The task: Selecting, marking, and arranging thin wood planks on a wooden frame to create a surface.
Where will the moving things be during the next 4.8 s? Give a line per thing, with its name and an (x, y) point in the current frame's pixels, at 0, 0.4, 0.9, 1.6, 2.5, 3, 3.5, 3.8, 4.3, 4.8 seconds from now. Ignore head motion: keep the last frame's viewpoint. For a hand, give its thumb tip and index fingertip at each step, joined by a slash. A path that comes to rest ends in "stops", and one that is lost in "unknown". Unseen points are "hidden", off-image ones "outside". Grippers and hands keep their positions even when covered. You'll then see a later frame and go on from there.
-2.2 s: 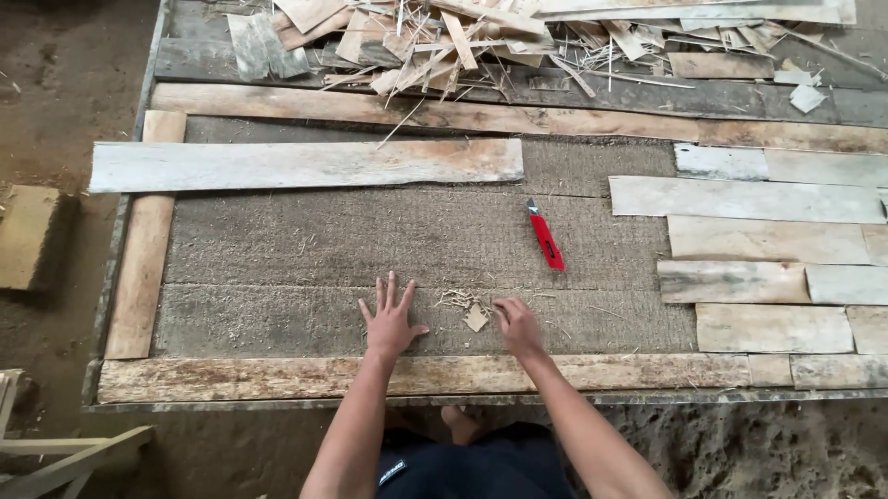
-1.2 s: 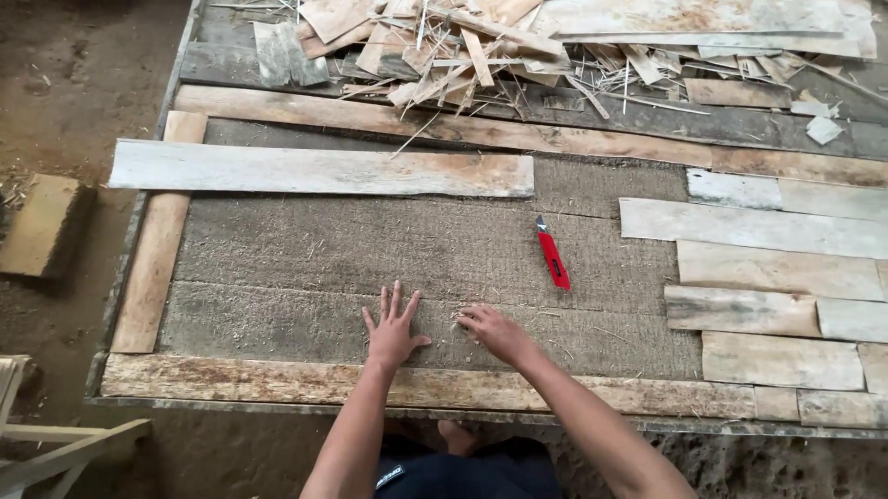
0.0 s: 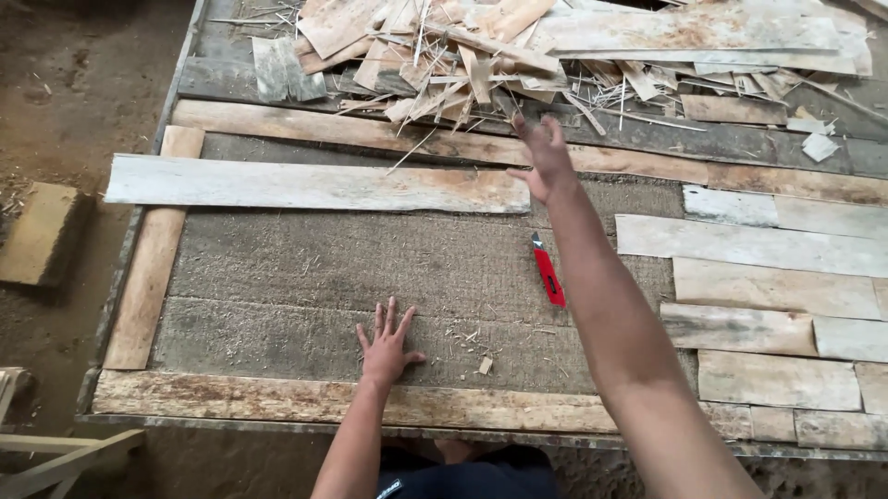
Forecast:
red utility knife: (547, 273) (547, 273) (547, 273) (547, 273) (536, 267) (534, 316) (530, 309) (489, 289) (442, 251) (441, 256)
long whitish wood plank: (319, 186) (319, 186) (319, 186) (319, 186) (319, 186) (319, 182) (338, 217) (396, 250) stops
left hand: (424, 360)/(414, 308) (425, 358)/(415, 307) (424, 359)/(414, 307) (423, 359)/(413, 308) (414, 333)/(400, 301) (356, 215)/(363, 174) (401, 252)/(403, 195) (442, 284)/(430, 229) (431, 278)/(420, 239) (428, 278)/(420, 239)
right hand: (516, 111)/(546, 119) (461, 347)/(444, 336) (479, 375)/(471, 346) (499, 320)/(495, 312) (530, 279)/(539, 259) (539, 293)/(530, 313) (527, 294)/(523, 297) (480, 283)/(477, 299) (438, 267)/(442, 270) (436, 273)/(440, 277)

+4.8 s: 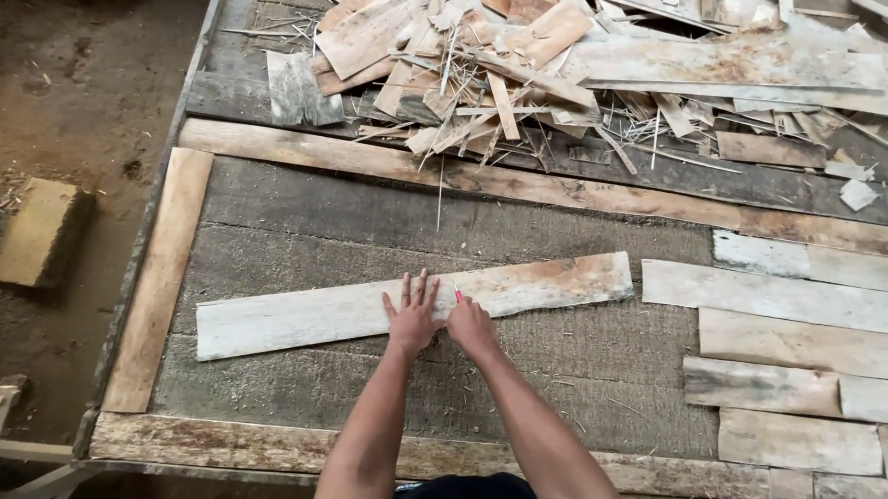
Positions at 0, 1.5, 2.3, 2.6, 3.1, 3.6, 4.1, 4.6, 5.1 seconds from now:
red utility knife: (459, 298) (457, 292) (463, 338) (469, 318) (459, 288) (461, 313) (468, 335) (461, 288) (457, 288)
right hand: (454, 318)/(457, 320) (451, 310)/(454, 313) (460, 356)/(460, 360) (463, 335)/(467, 337) (454, 303)/(458, 308) (457, 332)/(460, 336) (464, 349)/(465, 358) (455, 305)/(459, 311) (453, 301)/(458, 309)

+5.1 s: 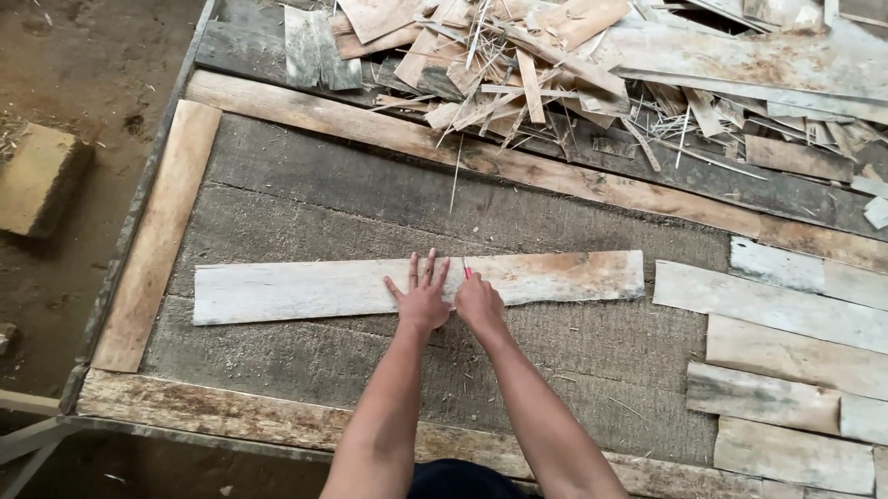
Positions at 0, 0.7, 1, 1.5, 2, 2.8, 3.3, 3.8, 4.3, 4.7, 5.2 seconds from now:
red utility knife: (468, 274) (471, 316) (502, 349) (525, 325) (525, 316) (526, 313) (525, 307) (553, 316) (528, 367) (616, 437) (655, 475)
long whitish wood plank: (419, 284) (418, 286) (416, 286) (417, 294) (426, 291) (432, 287) (434, 287) (325, 312) stops
short brown-stained plank piece: hidden hidden hidden hidden hidden hidden hidden (585, 258) (538, 297) (537, 356) (518, 356)
left hand: (452, 303)/(447, 261) (452, 308)/(446, 262) (453, 314)/(448, 260) (457, 313)/(452, 268) (453, 315)/(465, 287) (464, 319)/(463, 286) (463, 319)/(464, 290) (447, 319)/(435, 273) (491, 317)/(490, 302) (502, 376)/(516, 362) (493, 374)/(507, 326)
right hand: (463, 287)/(466, 296) (470, 335)/(470, 341) (496, 333)/(488, 343) (518, 295)/(522, 303) (514, 294)/(522, 301) (512, 295)/(519, 301) (513, 294)/(521, 300) (539, 299)/(546, 306) (502, 352)/(510, 360) (617, 410)/(608, 409) (649, 449)/(642, 448)

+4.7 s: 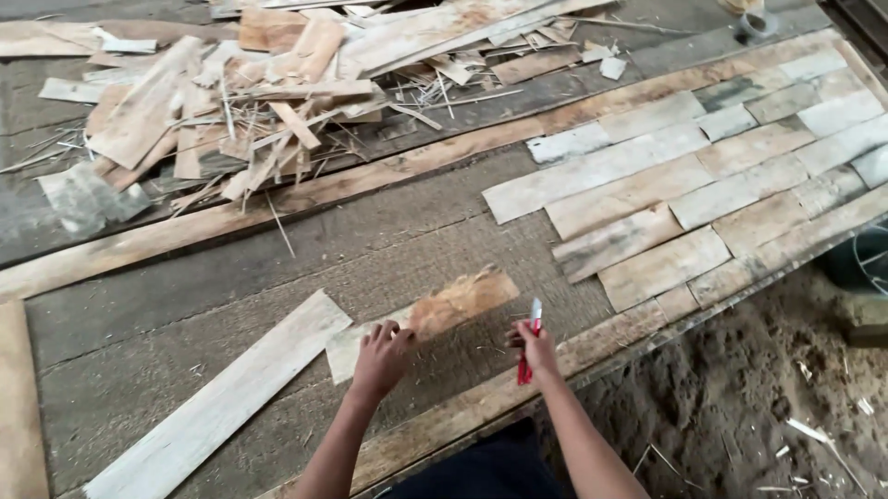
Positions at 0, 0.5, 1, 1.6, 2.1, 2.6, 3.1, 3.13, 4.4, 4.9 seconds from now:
red utility knife: (530, 342) (582, 351) (618, 323) (632, 310) (627, 308) (640, 306) (586, 275) (586, 275) stops
short brown-stained plank piece: (423, 322) (440, 330) (538, 320) (572, 318) (570, 320) (575, 317) (513, 286) (512, 286) (521, 278) (518, 279)
left hand: (406, 356)/(409, 337) (414, 361)/(399, 315) (501, 363)/(484, 311) (537, 362)/(518, 315) (535, 366)/(520, 320) (546, 366)/(525, 318) (481, 329)/(468, 287) (482, 329)/(468, 287) (491, 324)/(475, 285) (490, 324)/(474, 285)
right hand: (516, 322)/(513, 325) (565, 335)/(563, 338) (600, 309)/(596, 309) (618, 314)/(613, 312) (616, 313)/(610, 312) (621, 301)/(620, 303) (572, 282)/(567, 279) (572, 282)/(567, 278) (585, 290)/(569, 256) (587, 285)/(568, 256)

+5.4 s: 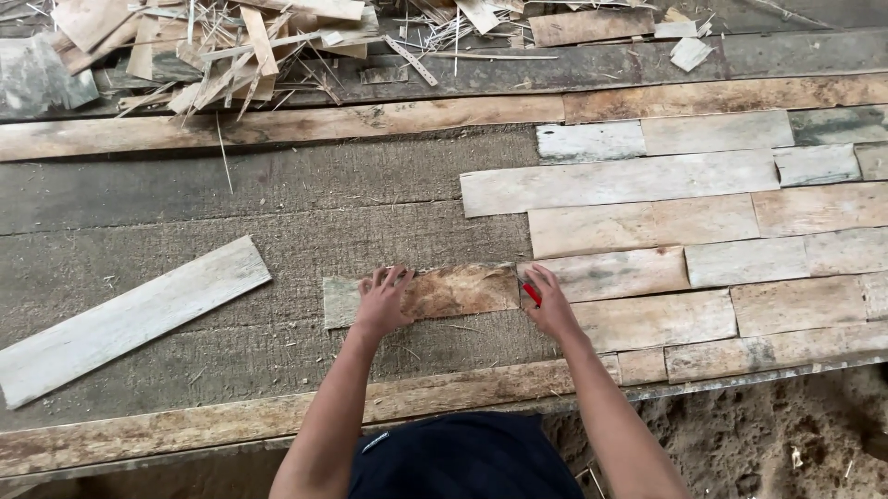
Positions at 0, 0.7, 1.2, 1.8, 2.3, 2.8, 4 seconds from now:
red utility knife: (531, 294) (521, 289) (443, 293) (414, 305) (505, 324) (548, 255) (560, 236)
long whitish wood plank: (135, 320) (135, 320) (126, 321) (229, 293) (343, 296) (398, 249) (403, 227)
left hand: (411, 321)/(412, 274) (343, 293)/(335, 259) (214, 318)/(187, 261) (306, 314)/(307, 253) (352, 335)/(361, 267) (410, 290)/(408, 221) (396, 232)/(402, 231)
right hand: (529, 315)/(523, 274) (509, 302)/(512, 283) (434, 303)/(434, 292) (380, 284)/(393, 281) (482, 307)/(497, 304) (530, 258)/(532, 246) (544, 221)/(543, 219)

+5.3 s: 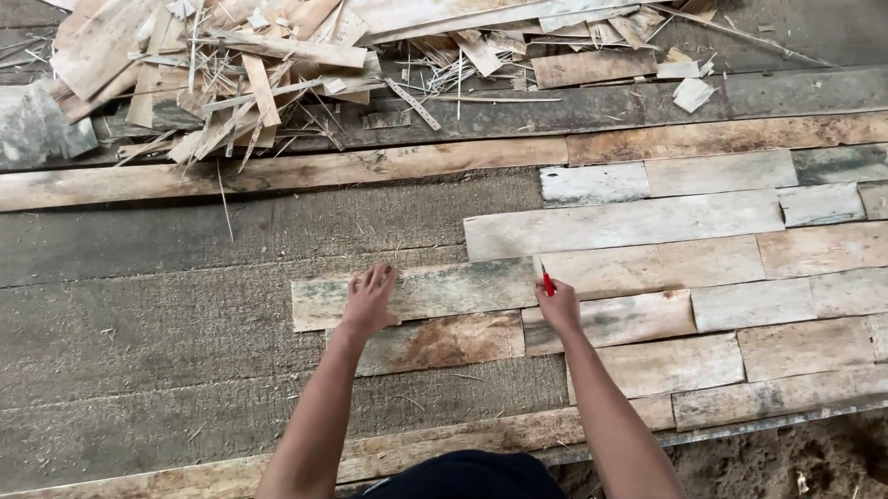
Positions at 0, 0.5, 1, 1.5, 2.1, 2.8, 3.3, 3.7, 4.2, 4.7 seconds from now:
red utility knife: (548, 286) (547, 285) (548, 287) (545, 285) (550, 285) (537, 321) (535, 320) (510, 318) (387, 256) (376, 117)
left hand: (396, 326)/(397, 273) (399, 322)/(397, 272) (400, 314)/(404, 280) (406, 319)/(404, 280) (411, 320)/(405, 282) (386, 354)/(367, 329) (387, 355)/(367, 330) (359, 348)/(351, 331) (232, 319)/(231, 295) (268, 260)/(237, 214)
right hand: (533, 290)/(533, 284) (533, 292)/(533, 285) (532, 292)/(534, 284) (529, 292)/(531, 284) (533, 292)/(536, 286) (520, 333)/(522, 326) (519, 332)/(520, 325) (492, 322)/(494, 326) (372, 247)/(370, 261) (361, 111)/(368, 108)

